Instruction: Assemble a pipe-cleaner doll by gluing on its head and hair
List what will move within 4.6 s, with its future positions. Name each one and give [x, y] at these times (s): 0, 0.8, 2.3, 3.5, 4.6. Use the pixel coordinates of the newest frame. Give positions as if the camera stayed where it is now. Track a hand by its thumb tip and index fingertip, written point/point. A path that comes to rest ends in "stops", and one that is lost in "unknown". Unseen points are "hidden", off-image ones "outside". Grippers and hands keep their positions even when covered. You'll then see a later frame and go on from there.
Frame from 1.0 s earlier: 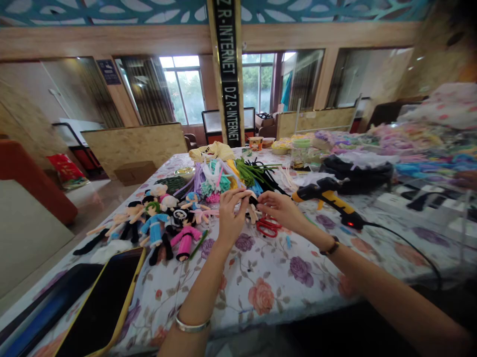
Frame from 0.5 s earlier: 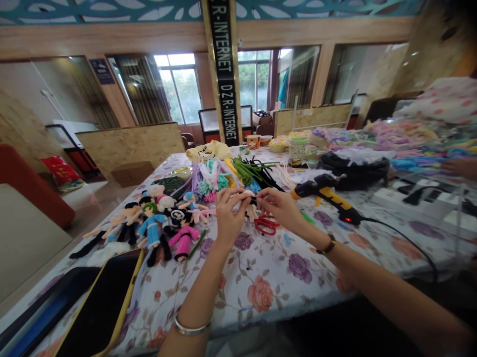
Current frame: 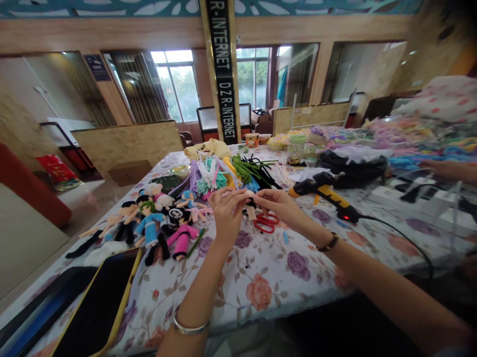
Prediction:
left hand: [247, 198]/[250, 196] [247, 197]/[253, 199] [250, 197]/[251, 189] [242, 194]/[243, 189] [244, 195]/[240, 193]
right hand: [254, 198]/[256, 206] [255, 201]/[256, 209] [256, 197]/[256, 201] [257, 205]/[252, 200] [254, 209]/[250, 205]

